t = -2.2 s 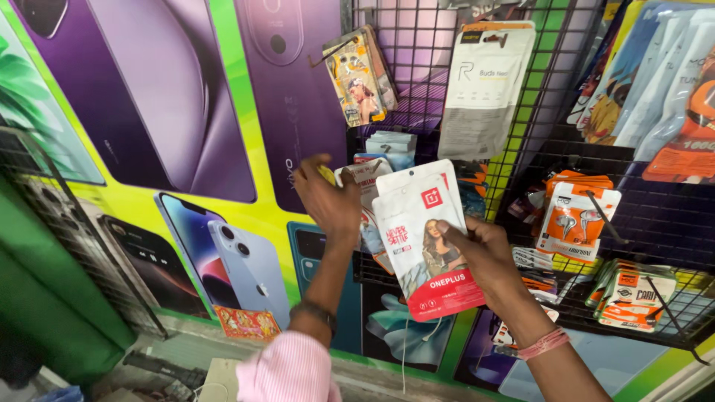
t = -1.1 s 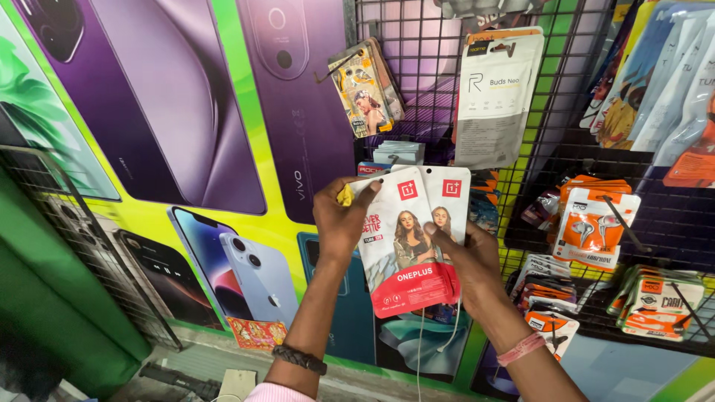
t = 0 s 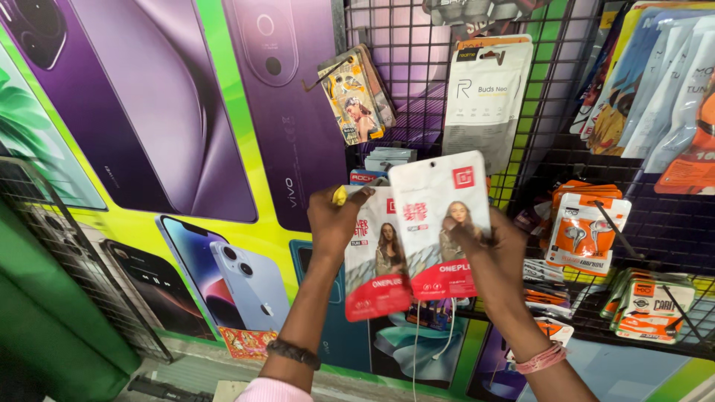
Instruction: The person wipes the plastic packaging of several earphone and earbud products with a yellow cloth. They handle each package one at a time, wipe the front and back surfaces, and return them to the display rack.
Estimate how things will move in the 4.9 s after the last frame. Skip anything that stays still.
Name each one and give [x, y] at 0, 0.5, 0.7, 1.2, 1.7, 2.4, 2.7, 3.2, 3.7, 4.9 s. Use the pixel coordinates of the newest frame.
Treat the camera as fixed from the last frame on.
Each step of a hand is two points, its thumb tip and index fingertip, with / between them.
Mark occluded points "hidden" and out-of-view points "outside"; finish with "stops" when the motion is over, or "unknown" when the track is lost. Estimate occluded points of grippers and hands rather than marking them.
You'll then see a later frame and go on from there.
yellow cloth: [340, 195] [336, 190] [337, 197] [337, 203] [336, 194] [336, 181] [323, 163] hidden hidden [287, 151]
white and red OnePlus packet: [444, 226] [397, 252] [395, 255] [393, 259] [393, 260] [383, 222] stops
stack of yellow and tan earphone packets: [356, 96] [356, 96] [356, 96] [356, 96] [356, 96] [352, 95] [350, 94] [322, 128] [314, 136] [246, 41]
left hand: [366, 189]/[362, 197] [348, 170]/[349, 187] [369, 192]/[367, 195] [364, 197]/[365, 198] [361, 192]/[366, 190] [361, 166]/[353, 166] [348, 156]/[328, 144] [302, 104]/[316, 116] [280, 85]/[303, 110] [251, 88]/[262, 87]
right hand: [449, 225]/[452, 216] [402, 241]/[401, 231] [396, 241]/[397, 232] [392, 247]/[390, 235] [396, 248]/[396, 229] [347, 107]/[391, 66] [341, 125]/[361, 107] [313, 139]/[317, 139] [302, 88]/[290, 87] [327, 86]/[311, 90]

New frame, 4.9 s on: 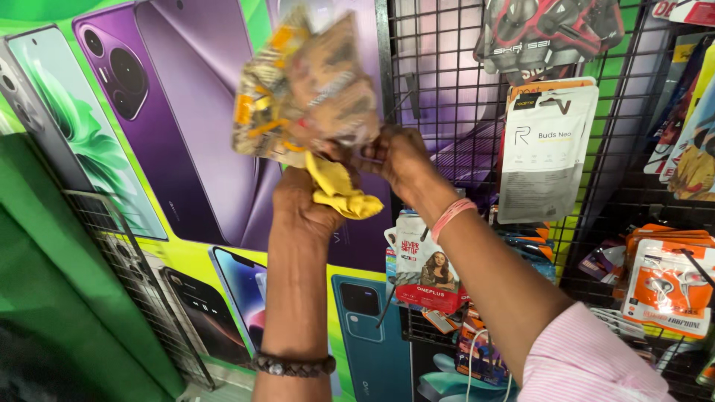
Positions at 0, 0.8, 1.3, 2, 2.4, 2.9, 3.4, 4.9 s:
yellow cloth: [338, 192] [430, 263] [493, 311] [608, 347] [522, 324] [571, 390] [593, 386] outside
stack of yellow and tan earphone packets: [307, 95] [445, 276] [559, 361] [610, 357] outside outside outside outside
left hand: [309, 135]/[320, 134] [411, 226]/[414, 206] [533, 306]/[503, 289] outside/[630, 362] [514, 331]/[516, 300] [562, 342]/[547, 310] [590, 388]/[562, 336] outside/[633, 352]
right hand: [378, 131]/[363, 135] [490, 241]/[450, 236] [563, 370]/[547, 343] [618, 378]/[615, 341] outside/[590, 373] outside/[588, 393] outside/[608, 386] outside/[617, 376]

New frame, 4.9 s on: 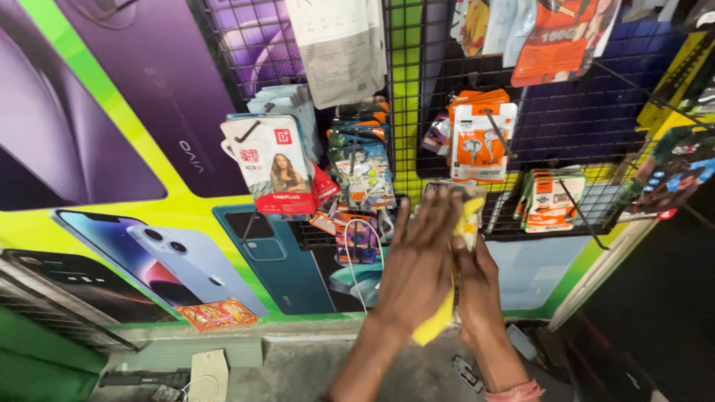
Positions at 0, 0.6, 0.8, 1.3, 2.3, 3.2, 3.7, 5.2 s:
yellow cloth: [452, 262] [388, 201] [391, 211] [402, 241] [417, 245] [491, 218] [469, 226] [477, 268]
stack of yellow and tan earphone packets: [452, 246] [453, 253] [456, 244] [445, 236] [466, 241] [462, 252] [470, 252] [480, 250]
left hand: [448, 252]/[452, 196] [385, 210]/[387, 201] [436, 230]/[434, 235] [433, 225]/[424, 226] [413, 240]/[414, 219] [471, 244]/[479, 214] [465, 222]/[465, 185] [468, 264]/[467, 240]
right hand: [457, 247]/[456, 222] [477, 237]/[470, 224] [467, 228]/[468, 214] [446, 240]/[460, 212] [473, 238]/[465, 225] [479, 251]/[464, 239] [482, 255]/[469, 248] [506, 247]/[480, 232]

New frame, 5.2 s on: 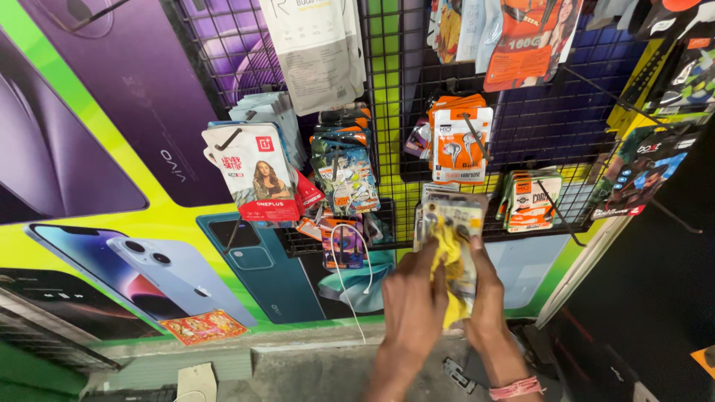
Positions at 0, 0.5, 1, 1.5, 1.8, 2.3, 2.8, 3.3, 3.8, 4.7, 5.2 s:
yellow cloth: [449, 268] [461, 236] [429, 234] [428, 268] [429, 279] [412, 264] [402, 255] [420, 225] [444, 269] [445, 267] [427, 229]
stack of yellow and tan earphone packets: [452, 251] [445, 253] [445, 250] [441, 261] [454, 255] [464, 255] [452, 263] [457, 251] [474, 247] [461, 244] [444, 247]
left hand: [440, 265]/[438, 242] [458, 269]/[456, 217] [430, 229]/[409, 192] [408, 235]/[404, 224] [441, 262]/[405, 253] [388, 239]/[375, 233] [406, 255]/[396, 251] [445, 264]/[436, 226] [453, 320]/[472, 266] [450, 303]/[467, 265] [424, 251]/[431, 225]
right hand: [476, 246]/[453, 234] [455, 260]/[445, 241] [448, 244]/[438, 234] [444, 253]/[439, 241] [450, 253]/[462, 229] [475, 247]/[485, 228] [459, 256]/[465, 238] [453, 258]/[456, 238] [481, 251]/[500, 227] [479, 246]/[474, 230] [435, 255]/[450, 227]

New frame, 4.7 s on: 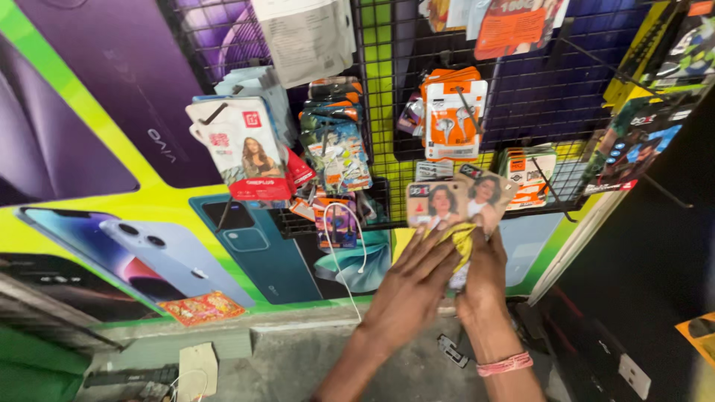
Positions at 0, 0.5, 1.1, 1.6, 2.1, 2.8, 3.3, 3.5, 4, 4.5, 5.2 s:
yellow cloth: [438, 241] [420, 204] [397, 199] [352, 196] [443, 240] [443, 191] [370, 178] [435, 202] [379, 217] [387, 221] [399, 229]
stack of yellow and tan earphone packets: [456, 219] [438, 221] [439, 214] [437, 220] [454, 227] [444, 225] [432, 237] [439, 233] [434, 230] [448, 224] [442, 233]
left hand: [443, 278]/[460, 240] [417, 226]/[424, 199] [417, 217]/[380, 187] [370, 201]/[358, 196] [430, 239]/[427, 199] [463, 220]/[443, 175] [358, 161]/[359, 156] [426, 230]/[433, 188] [399, 217]/[395, 211] [403, 216]/[416, 218] [427, 251]/[404, 204]
right hand: [474, 221]/[469, 205] [428, 230]/[444, 201] [429, 231]/[442, 206] [441, 229]/[459, 201] [469, 232]/[454, 217] [472, 230]/[448, 217] [425, 253]/[433, 223] [431, 246]/[441, 213] [437, 242]/[446, 220] [459, 217]/[457, 206] [448, 225]/[441, 216]

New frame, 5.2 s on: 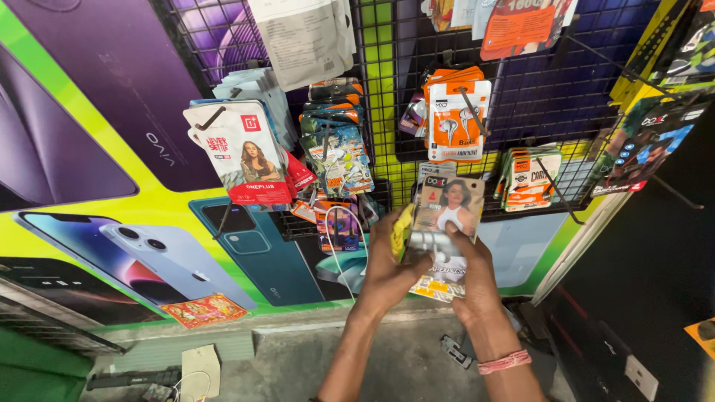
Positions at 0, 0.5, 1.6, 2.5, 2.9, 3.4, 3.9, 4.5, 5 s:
yellow cloth: [401, 230] [430, 190] [431, 196] [379, 235] [440, 254] [411, 256] [438, 201] [434, 202] [409, 222]
stack of yellow and tan earphone packets: [445, 234] [433, 238] [435, 241] [427, 244] [443, 245] [444, 252] [441, 257] [440, 258] [444, 247]
left hand: [430, 252]/[406, 205] [426, 216]/[428, 175] [433, 220]/[421, 180] [378, 216]/[378, 223] [434, 256]/[432, 244] [401, 237]/[392, 222] [429, 223]/[430, 189] [425, 224]/[425, 189] [431, 237]/[394, 201]
right hand: [451, 227]/[444, 218] [438, 236]/[433, 217] [448, 229]/[438, 218] [458, 233]/[450, 224] [454, 242]/[447, 224] [437, 250]/[443, 228] [440, 258]/[447, 230] [439, 256]/[443, 228] [442, 243]/[446, 221]

